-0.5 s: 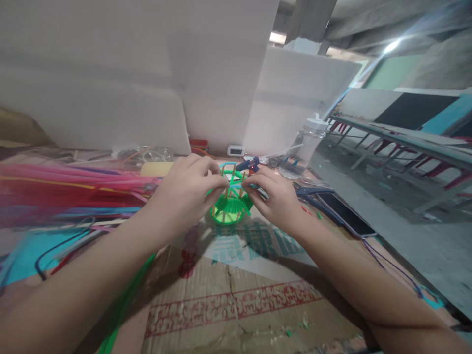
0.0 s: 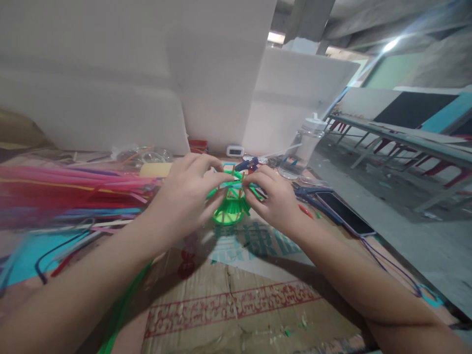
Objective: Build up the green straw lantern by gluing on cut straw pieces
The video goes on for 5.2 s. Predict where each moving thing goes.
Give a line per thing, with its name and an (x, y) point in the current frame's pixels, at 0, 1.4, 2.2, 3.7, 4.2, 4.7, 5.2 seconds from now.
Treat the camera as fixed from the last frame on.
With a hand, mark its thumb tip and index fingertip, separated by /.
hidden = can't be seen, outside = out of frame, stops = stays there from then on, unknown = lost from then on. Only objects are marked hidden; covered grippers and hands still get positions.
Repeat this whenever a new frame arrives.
light blue straw strip: (234, 185) (251, 175) (222, 145) (230, 179) (219, 175) stops
scissors with red and yellow handles: hidden (285, 213) (291, 213) (287, 203) (278, 218) stops
left hand: (226, 189)/(231, 183) (229, 180)/(225, 186) (218, 159)/(213, 162) (231, 181)/(230, 181) (216, 168)/(215, 166) (206, 157)/(200, 173) (208, 164)/(202, 174)
right hand: (245, 186)/(242, 189) (286, 212)/(280, 198) (278, 229)/(272, 205) (268, 207)/(271, 195) (272, 215)/(272, 208) (267, 177)/(268, 170) (250, 170)/(251, 167)

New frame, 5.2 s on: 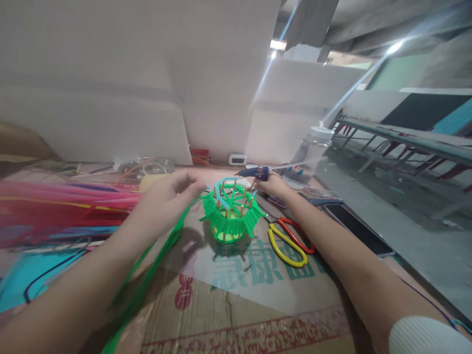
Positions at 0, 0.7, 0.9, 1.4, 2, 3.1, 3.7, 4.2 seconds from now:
light blue straw strip: (219, 193) (220, 199) (223, 200) (223, 201) stops
dark blue hot glue gun: (256, 173) hidden hidden hidden hidden hidden hidden (272, 218)
left hand: (207, 182)/(201, 192) (212, 192)/(217, 194) (216, 198)/(220, 194) (217, 202)/(224, 198) stops
right hand: (253, 180)/(254, 177) (275, 193)/(276, 202) (272, 205)/(270, 209) (271, 211)/(279, 216) (266, 210)/(277, 215) (263, 212)/(268, 211) (281, 201)/(289, 213) (280, 202)/(285, 202)

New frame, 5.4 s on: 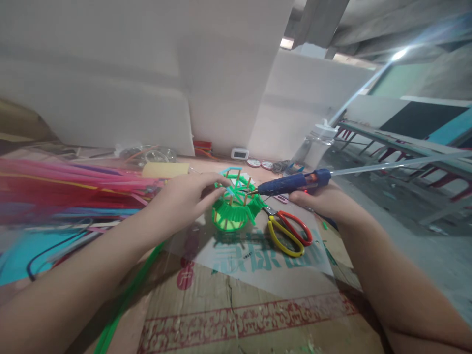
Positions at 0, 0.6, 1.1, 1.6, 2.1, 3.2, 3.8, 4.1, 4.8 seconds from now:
light blue straw strip: (230, 191) (231, 191) (226, 182) (226, 182) (226, 182) (240, 192) (238, 192) stops
dark blue hot glue gun: (296, 183) (293, 188) (294, 162) (256, 171) stops
left hand: (221, 190)/(228, 187) (221, 189)/(228, 186) (204, 169)/(209, 170) (203, 168)/(204, 172) (215, 178)/(223, 174) (230, 196)/(242, 181) (234, 200)/(235, 185) (234, 198)/(235, 188) (235, 199)/(235, 191)
right hand: (282, 195)/(279, 187) (284, 200)/(286, 201) (285, 166)/(280, 173) (251, 173)/(254, 176) (276, 181)/(277, 178) (246, 197)/(247, 198) (249, 191)/(248, 195) (249, 192)/(246, 194) (246, 191)/(244, 191)

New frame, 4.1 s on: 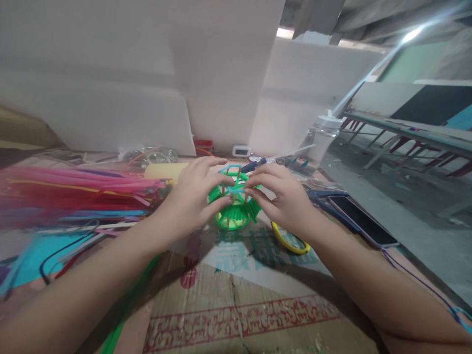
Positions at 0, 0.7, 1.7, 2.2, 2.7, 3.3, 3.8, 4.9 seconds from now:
light blue straw strip: (236, 190) (235, 190) (239, 187) (236, 177) (242, 188) (241, 189) (244, 190) (244, 191)
left hand: (234, 196)/(234, 186) (235, 197)/(235, 188) (237, 193)/(244, 172) (250, 225)/(241, 224) (231, 193)/(239, 184) (232, 194)/(237, 184) (236, 193)/(242, 184) (240, 192)/(239, 191)
right hand: (249, 189)/(245, 191) (246, 188)/(243, 189) (262, 175)/(274, 185) (243, 222)/(253, 234) (276, 169)/(280, 191) (332, 132)/(324, 151) (254, 193)/(244, 193) (244, 198)/(241, 201)

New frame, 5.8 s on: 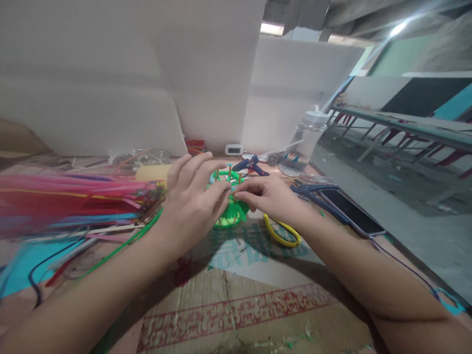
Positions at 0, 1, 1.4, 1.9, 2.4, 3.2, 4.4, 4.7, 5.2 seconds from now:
light blue straw strip: (232, 190) (232, 189) (232, 190) (231, 188) (226, 189) (217, 184) (219, 184) (220, 186) (232, 189)
left hand: (227, 192)/(227, 190) (228, 192)/(230, 191) (229, 194)/(233, 187) (218, 188)/(225, 168) (209, 187)/(215, 186) (224, 199)/(219, 198) (223, 196)/(221, 200) (221, 195)/(213, 196) (223, 196)/(232, 187)
right hand: (235, 195)/(231, 199) (234, 196)/(232, 201) (234, 195)/(231, 199) (240, 187)/(237, 191) (250, 176)/(250, 180) (228, 190)/(222, 191) (240, 183)/(227, 179) (247, 176)/(243, 174) (236, 195)/(234, 198)

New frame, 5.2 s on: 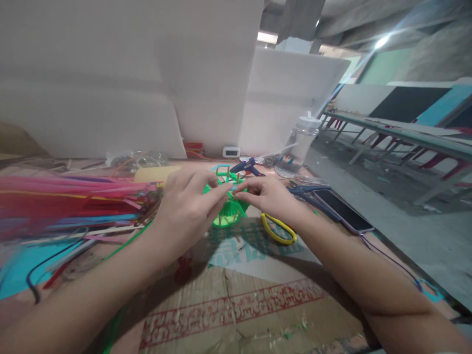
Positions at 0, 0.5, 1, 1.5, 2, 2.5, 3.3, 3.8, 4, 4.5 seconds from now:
light blue straw strip: (232, 189) (233, 191) (232, 191) (232, 192) (232, 192) (231, 189) (222, 187) stops
left hand: (223, 196)/(231, 186) (223, 201)/(235, 189) (224, 197)/(232, 189) (227, 197)/(235, 186) (228, 197)/(237, 187) (224, 196)/(229, 175) (243, 246)/(248, 247) (240, 243)/(238, 252) (234, 238)/(235, 249) (244, 249)/(239, 259)
right hand: (235, 195)/(233, 198) (234, 197)/(231, 199) (232, 197)/(231, 199) (233, 195)/(230, 195) (234, 194)/(231, 196) (235, 193)/(233, 193) (238, 252)/(247, 248) (239, 253)/(250, 249) (249, 233)/(247, 240) (242, 185)/(239, 178)

